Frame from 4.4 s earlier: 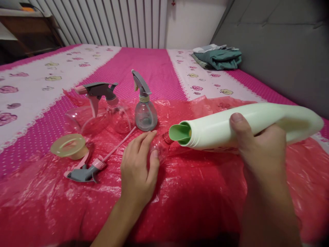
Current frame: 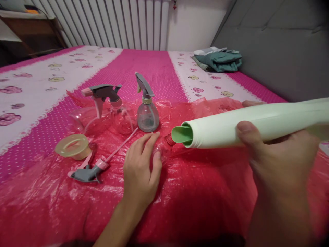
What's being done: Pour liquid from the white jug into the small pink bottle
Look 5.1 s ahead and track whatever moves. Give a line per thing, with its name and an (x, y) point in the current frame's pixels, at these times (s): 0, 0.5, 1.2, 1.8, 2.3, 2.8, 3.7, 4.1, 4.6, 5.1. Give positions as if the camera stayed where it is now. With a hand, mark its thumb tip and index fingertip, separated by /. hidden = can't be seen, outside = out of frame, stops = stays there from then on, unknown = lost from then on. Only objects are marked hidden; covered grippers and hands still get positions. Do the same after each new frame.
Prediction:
white jug with green spout: (261, 125) (263, 124) (265, 123) (267, 123) (268, 123) (268, 124) (269, 123) (263, 124) (253, 129) (249, 128)
right hand: (231, 124)/(247, 107) (232, 125)/(252, 104) (230, 127)/(252, 104) (230, 128)/(255, 103) (233, 128)/(257, 102) (234, 128)/(258, 102) (232, 127)/(256, 101) (231, 124)/(250, 105) (231, 121)/(241, 119) (231, 116)/(237, 123)

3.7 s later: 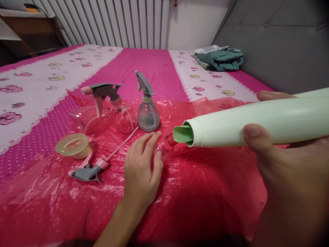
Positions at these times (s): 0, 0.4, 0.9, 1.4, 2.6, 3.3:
white jug with green spout: (273, 122) (267, 123) (256, 128) (252, 128) (251, 127) hidden
right hand: (235, 127)/(260, 100) (234, 123)/(253, 103) (234, 120)/(243, 118) (234, 115)/(239, 122) (234, 113)/(239, 122) unknown

